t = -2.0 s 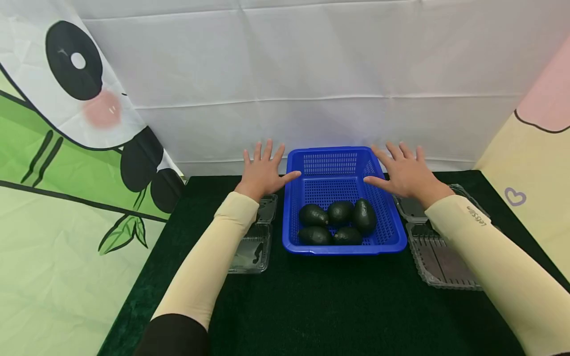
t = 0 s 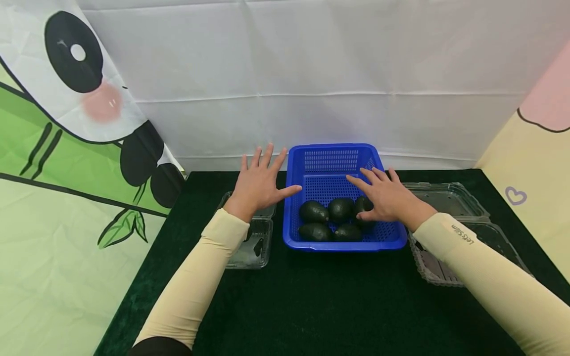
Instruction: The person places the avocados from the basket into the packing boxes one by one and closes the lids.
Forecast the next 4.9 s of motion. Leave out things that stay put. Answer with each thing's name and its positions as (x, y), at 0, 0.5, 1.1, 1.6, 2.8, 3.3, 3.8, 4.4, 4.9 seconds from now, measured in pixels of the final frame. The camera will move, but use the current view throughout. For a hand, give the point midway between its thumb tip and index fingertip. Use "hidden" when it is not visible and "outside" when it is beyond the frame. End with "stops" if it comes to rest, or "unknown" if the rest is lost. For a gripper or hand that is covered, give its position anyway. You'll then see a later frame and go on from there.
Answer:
dark green avocado: (364, 211) (364, 211) (364, 211) (363, 213) (363, 213) (362, 215) (364, 210) (378, 191) (401, 183)
right hand: (344, 196) (347, 200) (348, 205) (348, 210) (348, 216) (348, 217) (351, 212) (364, 192) (385, 184)

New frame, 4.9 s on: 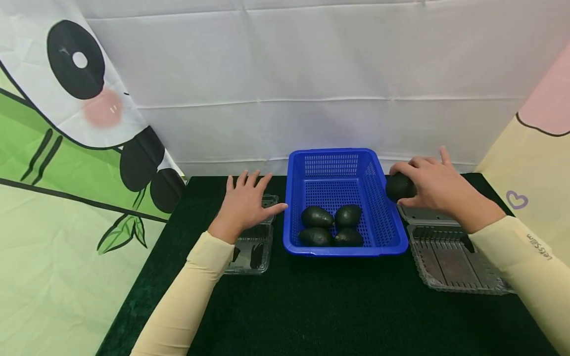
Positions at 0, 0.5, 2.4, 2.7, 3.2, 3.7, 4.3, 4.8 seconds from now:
dark green avocado: (401, 188) (421, 190) (439, 228) (436, 233) (433, 239) (431, 243) stops
right hand: (385, 189) (406, 190) (422, 227) (422, 233) (418, 240) (415, 243) stops

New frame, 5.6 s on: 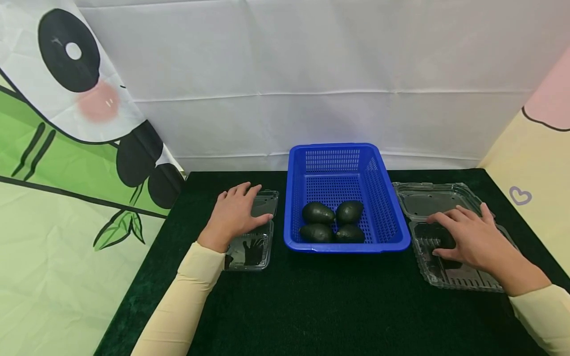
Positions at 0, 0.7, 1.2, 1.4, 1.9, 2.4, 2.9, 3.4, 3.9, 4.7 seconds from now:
right hand: (419, 236) (417, 223) (409, 207) (405, 204) (390, 196) (371, 194) (353, 202) (343, 209) (340, 211) (338, 214)

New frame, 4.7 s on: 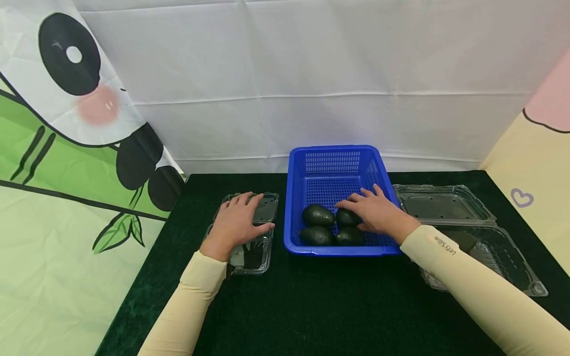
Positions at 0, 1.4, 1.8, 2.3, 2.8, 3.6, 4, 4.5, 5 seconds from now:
dark green avocado: (349, 217) (354, 210) (357, 201) (372, 195) (400, 194) (442, 203) (463, 214) (479, 229) (487, 243)
right hand: (338, 217) (343, 210) (346, 202) (363, 196) (389, 196) (431, 206) (454, 216) (472, 231) (482, 243)

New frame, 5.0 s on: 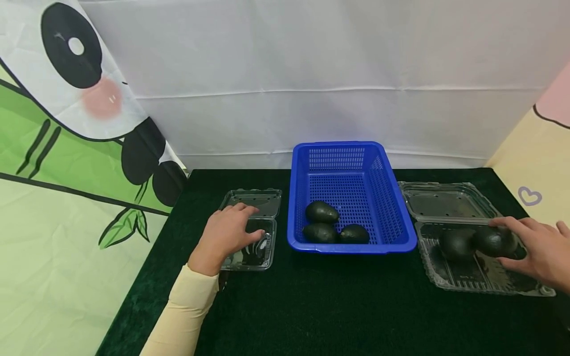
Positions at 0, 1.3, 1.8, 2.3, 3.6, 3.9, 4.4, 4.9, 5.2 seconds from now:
dark green avocado: (494, 241) (493, 257) stops
right hand: (488, 242) (487, 258) (489, 251) (473, 228) (414, 202) (395, 203) (366, 214) (349, 226) (346, 230)

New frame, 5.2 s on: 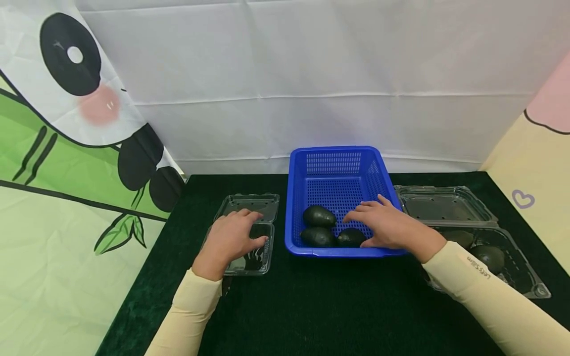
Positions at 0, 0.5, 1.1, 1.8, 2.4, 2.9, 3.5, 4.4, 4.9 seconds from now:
dark green avocado: (351, 237) (351, 237) (352, 232) (354, 233) (367, 214) (398, 211) (433, 220) (464, 246) (463, 257)
right hand: (343, 234) (343, 236) (341, 232) (343, 233) (356, 216) (386, 213) (420, 221) (444, 243) (446, 258)

